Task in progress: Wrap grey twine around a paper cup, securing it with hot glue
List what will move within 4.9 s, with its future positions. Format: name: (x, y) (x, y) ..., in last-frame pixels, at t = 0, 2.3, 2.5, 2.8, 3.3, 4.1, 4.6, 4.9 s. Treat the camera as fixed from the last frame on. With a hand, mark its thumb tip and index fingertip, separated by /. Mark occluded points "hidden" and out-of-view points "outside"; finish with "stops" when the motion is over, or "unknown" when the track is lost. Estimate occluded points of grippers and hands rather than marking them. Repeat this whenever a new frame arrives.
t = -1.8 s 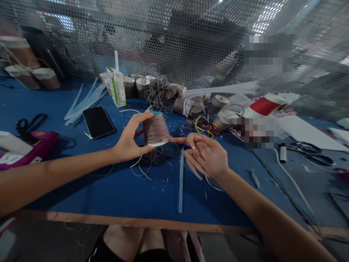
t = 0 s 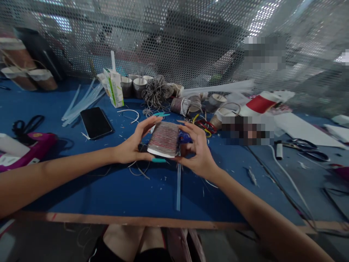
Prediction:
twine-wrapped paper cup: (164, 140) (149, 122) stops
blue hot glue gun: (185, 138) (198, 145) (199, 144) (195, 146) (194, 147) (198, 145) (201, 142) (202, 141)
left hand: (154, 164)/(156, 117) (152, 135)/(144, 108) (153, 134)/(142, 107) (153, 135)/(144, 108) (152, 136)/(144, 110) (151, 137)/(144, 111) (150, 137)/(141, 111) (149, 137)/(140, 111)
right hand: (170, 156)/(177, 124) (176, 148)/(184, 152) (175, 148)/(184, 154) (173, 150)/(183, 155) (176, 151)/(184, 159) (179, 150)/(189, 157) (181, 148)/(192, 157) (183, 148)/(194, 158)

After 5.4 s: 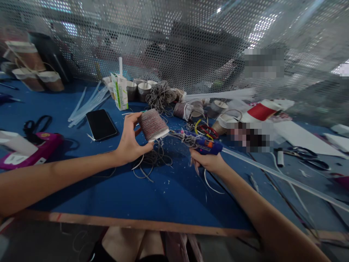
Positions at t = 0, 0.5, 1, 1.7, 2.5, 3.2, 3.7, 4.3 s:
twine-wrapped paper cup: (154, 126) (154, 125) (158, 129) (160, 134) (159, 136) (161, 134) (163, 133) (166, 144)
blue hot glue gun: (203, 143) (191, 143) (188, 140) stops
left hand: (154, 141)/(143, 115) (154, 144)/(142, 116) (157, 146)/(149, 116) (153, 150)/(153, 119) (157, 151)/(158, 122) (154, 150)/(154, 121) (156, 155)/(155, 121) (160, 159)/(166, 127)
right hand: (183, 150)/(193, 157) (185, 156)/(194, 135) (173, 161)/(175, 158) (203, 131)/(197, 148) (195, 158)/(188, 168) (203, 131)/(199, 147) (185, 152)/(196, 127) (170, 160)/(179, 129)

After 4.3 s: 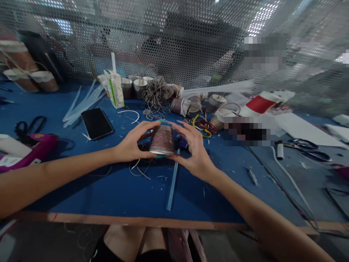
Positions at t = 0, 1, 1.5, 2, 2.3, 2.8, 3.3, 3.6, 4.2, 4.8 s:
twine-wrapped paper cup: (162, 140) (157, 132) (157, 130) (157, 128) (154, 125) (146, 114) (159, 133) (155, 126) (152, 122) (152, 122)
blue hot glue gun: (183, 142) (183, 142) (183, 142) (183, 142) (183, 142) (183, 142) (189, 138) (214, 129) (203, 145) (201, 147)
loose grey twine: (143, 165) (147, 159) (147, 159) (148, 158) (147, 157) stops
left hand: (157, 156)/(162, 123) (154, 146)/(155, 117) (155, 147)/(155, 115) (153, 146)/(150, 112) (152, 142)/(145, 112) (149, 137)/(131, 107) (152, 146)/(159, 119) (150, 140)/(149, 110) (151, 138)/(144, 110) (154, 138)/(144, 111)
right hand: (167, 157)/(175, 125) (193, 148)/(186, 156) (194, 145)/(194, 153) (211, 127)/(209, 132) (192, 142)/(188, 138) (190, 142)/(197, 129) (194, 143)/(192, 137) (197, 130)/(200, 137) (186, 150)/(189, 154) (189, 153)/(193, 157)

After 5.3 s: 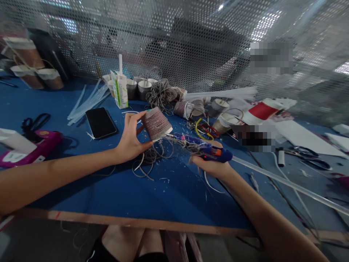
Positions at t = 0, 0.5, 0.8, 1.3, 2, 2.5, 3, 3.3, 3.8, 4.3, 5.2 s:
twine-wrapped paper cup: (156, 124) (156, 123) (156, 123) (156, 122) (156, 122) (157, 122) (159, 126) (159, 127) (160, 129) stops
blue hot glue gun: (209, 151) (212, 145) (214, 142) (214, 140) (214, 138) (192, 141) (193, 148) stops
left hand: (157, 140)/(148, 113) (155, 140)/(146, 113) (157, 140)/(145, 113) (157, 141)/(145, 113) (156, 142)/(143, 114) (155, 142)/(143, 112) (157, 145)/(149, 111) (156, 145)/(149, 112) (155, 146)/(154, 114) (154, 147)/(154, 115) (154, 148)/(156, 117)
right hand: (193, 155)/(200, 159) (194, 152)/(199, 157) (192, 149)/(201, 158) (191, 147)/(203, 157) (193, 147)/(203, 158) (183, 154)/(196, 140) (206, 148)/(185, 156) (222, 134)/(204, 155) (220, 137)/(196, 136) (200, 133)/(197, 132) unknown

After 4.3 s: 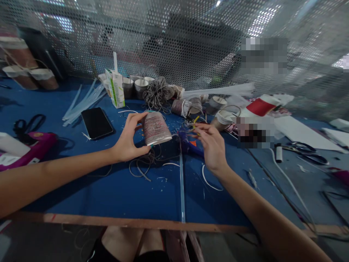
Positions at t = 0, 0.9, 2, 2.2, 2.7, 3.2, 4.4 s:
twine-wrapped paper cup: (156, 129) (156, 130) (157, 129) (158, 128) (159, 129) (159, 129) (164, 139)
loose grey twine: (147, 159) hidden (147, 159) (147, 159) (148, 159) (147, 160) (143, 167)
left hand: (151, 146)/(150, 113) (151, 147)/(152, 115) (151, 146)/(149, 115) (152, 146)/(149, 115) (153, 149)/(148, 116) (153, 150)/(148, 117) (156, 161)/(160, 122)

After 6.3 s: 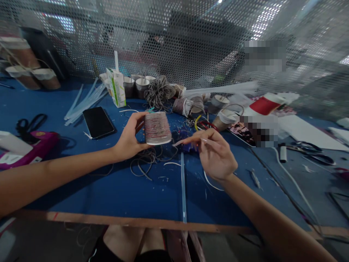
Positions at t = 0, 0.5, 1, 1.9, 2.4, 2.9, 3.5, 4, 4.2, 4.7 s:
twine-wrapped paper cup: (157, 128) (157, 129) (158, 129) (158, 131) (161, 134) (159, 128) (155, 123) (151, 120) stops
blue hot glue gun: (189, 146) (189, 146) (189, 146) (189, 146) (189, 146) (189, 146) (188, 143) (216, 134) (209, 144) (201, 149)
left hand: (157, 146)/(148, 115) (158, 147)/(149, 115) (158, 148)/(150, 116) (158, 149)/(150, 117) (158, 158)/(157, 118) (156, 151)/(150, 114) (156, 143)/(144, 108) (155, 137)/(141, 105) (156, 137)/(143, 105) (157, 139)/(146, 106)
right hand: (205, 138)/(202, 146) (198, 134)/(196, 144) (190, 140)/(192, 147) (206, 130)/(203, 145) (171, 156)/(185, 144) (177, 147)/(191, 138) (192, 150)/(190, 141) (197, 135)/(197, 142) (186, 147)/(189, 152) (183, 152)/(191, 157)

